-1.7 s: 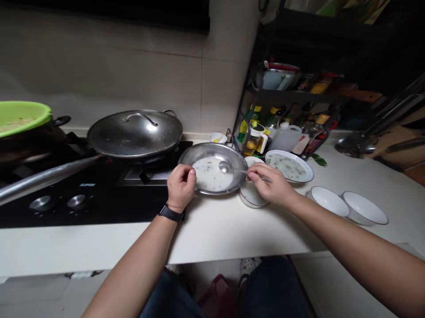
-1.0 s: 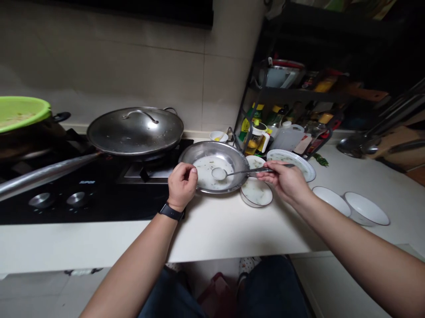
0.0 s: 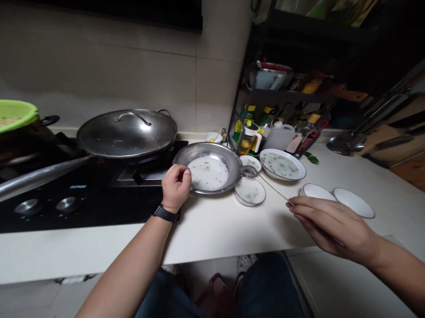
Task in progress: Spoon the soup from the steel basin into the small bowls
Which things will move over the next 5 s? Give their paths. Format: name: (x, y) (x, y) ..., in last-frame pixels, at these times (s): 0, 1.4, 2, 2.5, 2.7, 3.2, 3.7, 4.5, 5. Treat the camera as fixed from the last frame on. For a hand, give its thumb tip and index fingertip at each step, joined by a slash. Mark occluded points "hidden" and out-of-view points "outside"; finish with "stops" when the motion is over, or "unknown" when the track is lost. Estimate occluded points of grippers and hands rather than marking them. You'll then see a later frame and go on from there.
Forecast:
long steel ladle: (278, 193) (260, 170) (292, 195) (252, 179) (237, 167) (235, 173) (241, 170) (294, 192) (284, 185)
right hand: (298, 218)/(285, 213) (281, 162)/(285, 162) (311, 205)/(303, 204) (267, 190)/(259, 190) (244, 170)/(240, 173) (247, 163)/(248, 166) (260, 160)/(260, 160) (317, 196)/(310, 196) (302, 202)/(292, 199)

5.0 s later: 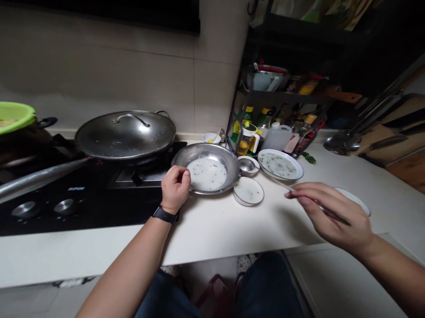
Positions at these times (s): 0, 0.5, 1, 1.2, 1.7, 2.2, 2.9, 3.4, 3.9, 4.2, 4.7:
long steel ladle: (282, 185) (236, 170) (227, 176) (235, 171) (279, 175) (294, 191) (239, 166) (232, 171) (239, 168) (268, 155) (273, 157)
right hand: (299, 201)/(288, 198) (242, 167)/(241, 170) (244, 169)/(243, 167) (253, 164)/(252, 163) (298, 168)/(302, 166) (310, 195)/(305, 195) (246, 171)/(242, 171) (240, 162)/(243, 164) (255, 160)/(256, 159) (285, 151)/(286, 149) (286, 151)/(286, 155)

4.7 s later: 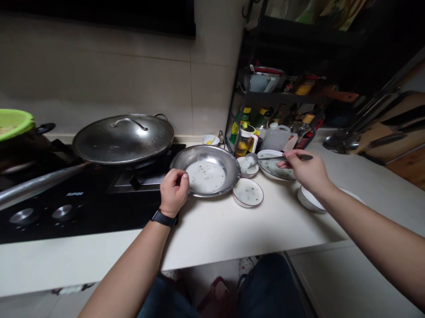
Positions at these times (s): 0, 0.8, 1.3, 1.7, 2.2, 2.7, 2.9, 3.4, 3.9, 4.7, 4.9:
long steel ladle: (272, 158) (236, 171) (235, 171) (235, 171) (227, 181) (222, 189) (223, 192) (222, 190) (206, 184) stops
small white bowl with dark rim: (248, 193) (248, 193) (248, 193) (248, 193) (248, 193) (248, 193) (248, 193) (248, 193) (249, 194) (256, 190) (261, 188)
right hand: (284, 152)/(284, 156) (245, 179)/(238, 178) (241, 173)/(236, 174) (244, 173)/(239, 174) (236, 197)/(227, 193) (225, 205)/(221, 201) (221, 209)/(220, 203) (227, 209)/(221, 199) (241, 205)/(260, 182) (249, 198)/(267, 178) (253, 196)/(271, 177)

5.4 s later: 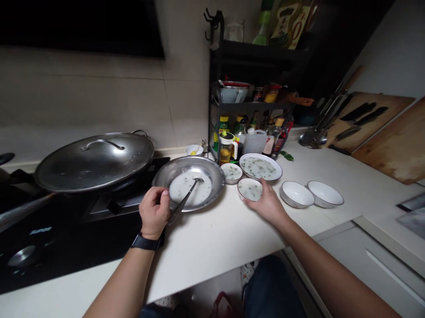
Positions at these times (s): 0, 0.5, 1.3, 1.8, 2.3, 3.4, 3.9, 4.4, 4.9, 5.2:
long steel ladle: (185, 198) (185, 198) (185, 198) (185, 198) (185, 198) (195, 188) (204, 169) (202, 177) (246, 181) (264, 200)
small white bowl with dark rim: (297, 195) (297, 195) (294, 195) (261, 226) (225, 212) (228, 209) stops
right hand: (245, 197)/(260, 178) (266, 195)/(283, 179) (291, 205)/(289, 182) (261, 245)/(251, 206) (226, 232)/(220, 195) (195, 199)/(193, 198) (216, 164)/(213, 165) (224, 167)/(221, 166) (276, 169)/(271, 170) (294, 189)/(287, 194)

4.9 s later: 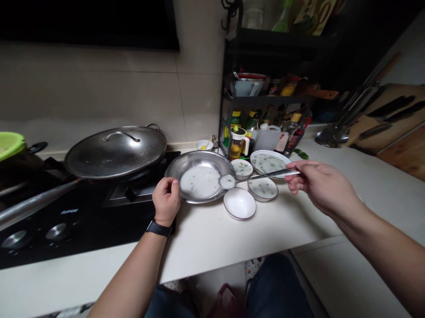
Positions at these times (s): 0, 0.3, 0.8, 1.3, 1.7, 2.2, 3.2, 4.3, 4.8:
long steel ladle: (259, 177) (277, 196) (277, 212) (226, 166) (206, 170) (223, 177) (283, 212) (221, 168) (207, 164)
right hand: (292, 165)/(286, 166) (311, 187)/(302, 192) (312, 233)/(298, 222) (241, 158)/(239, 161) (219, 163)/(218, 164) (247, 167)/(245, 165) (314, 229)/(301, 219) (230, 164)/(229, 164) (213, 160)/(214, 158)

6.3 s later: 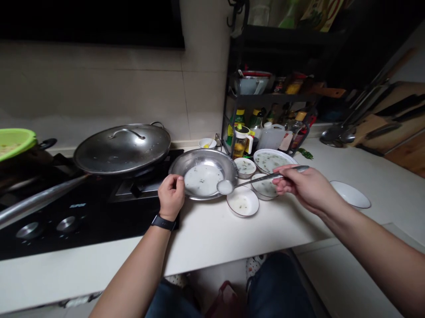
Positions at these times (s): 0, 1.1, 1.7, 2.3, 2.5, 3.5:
long steel ladle: (258, 179) (235, 171) (232, 179) (267, 174) (279, 188) (223, 163)
left hand: (180, 177)/(183, 182) (170, 175)/(174, 177) stops
right hand: (279, 171)/(274, 171) (246, 177)/(238, 175) (244, 168)/(244, 169) (285, 165)/(283, 165) (298, 176)/(295, 180) (231, 160)/(227, 160)

